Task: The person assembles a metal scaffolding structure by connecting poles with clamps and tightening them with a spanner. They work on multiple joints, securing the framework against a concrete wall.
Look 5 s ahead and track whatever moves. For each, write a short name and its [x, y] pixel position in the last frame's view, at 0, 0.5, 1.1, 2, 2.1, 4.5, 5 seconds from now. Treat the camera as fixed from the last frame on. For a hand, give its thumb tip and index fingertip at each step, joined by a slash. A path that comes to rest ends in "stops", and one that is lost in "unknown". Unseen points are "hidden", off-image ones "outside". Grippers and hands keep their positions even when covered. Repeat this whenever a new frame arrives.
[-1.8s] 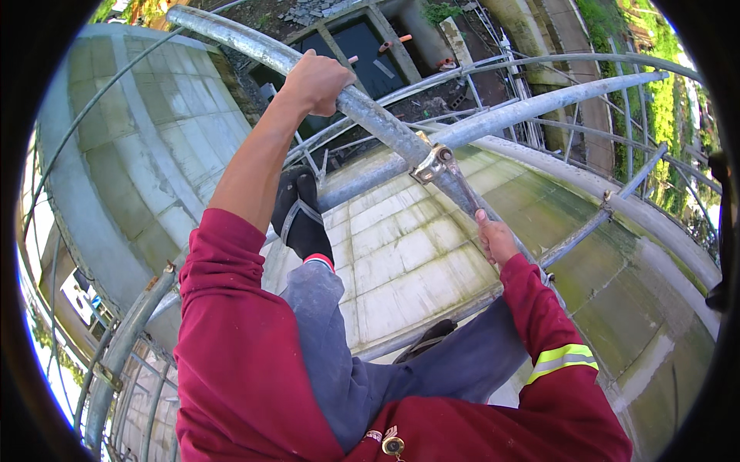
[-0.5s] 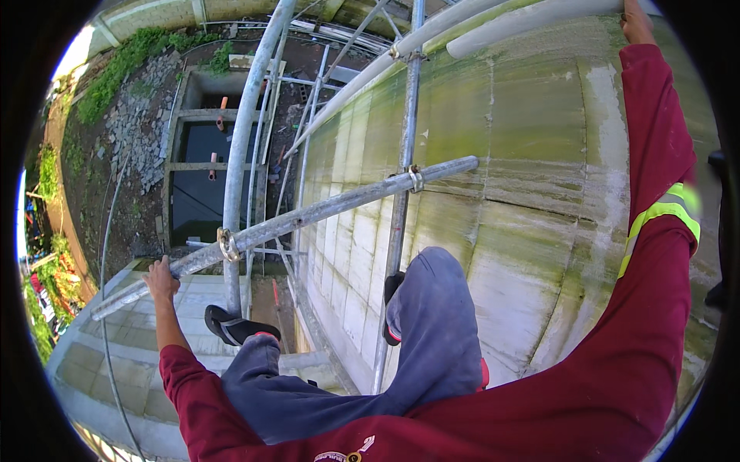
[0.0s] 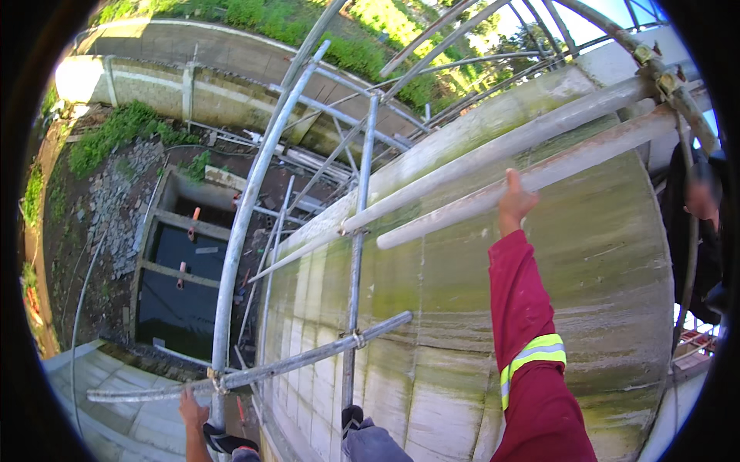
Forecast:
metal spanner: hidden hidden [494, 162] [509, 147] [505, 147] [476, 200] [476, 200]
left hand: [203, 410]/[185, 387] [198, 356]/[185, 338] [329, 16]/outside [565, 157]/[558, 141] [564, 157]/[557, 141] unknown
right hand: [510, 167]/[519, 174] [499, 184]/[509, 187] [470, 187]/[484, 191] [476, 217]/[492, 215] [474, 216]/[490, 214] [444, 215]/[460, 222] [447, 215]/[464, 224]

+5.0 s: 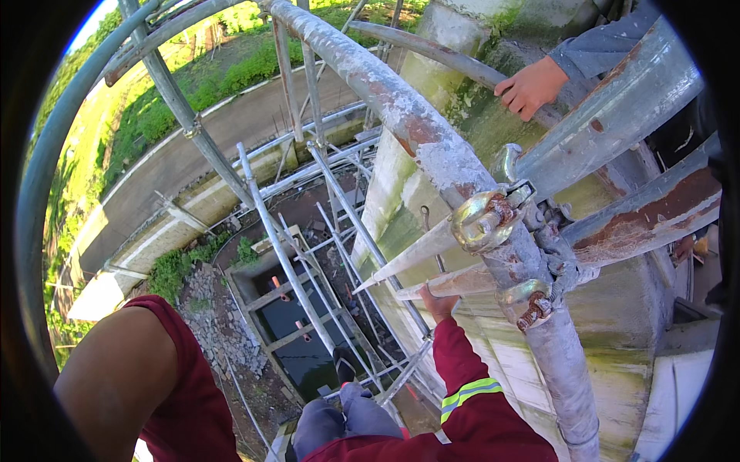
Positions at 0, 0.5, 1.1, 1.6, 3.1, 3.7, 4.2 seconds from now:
metal spanner: [436, 249] [429, 245] [448, 248] [461, 251] [468, 261] [505, 289] [538, 314]
short rusty scaffold pole: [520, 97] [520, 97] [520, 97] [520, 97] [319, 251] [274, 240] [275, 210]
right hand: [418, 289]/[436, 277] [420, 288]/[436, 279] [426, 303]/[438, 299] [423, 305]/[436, 301] [445, 306]/[462, 301] [471, 316]/[482, 316] [497, 341]/[499, 344]

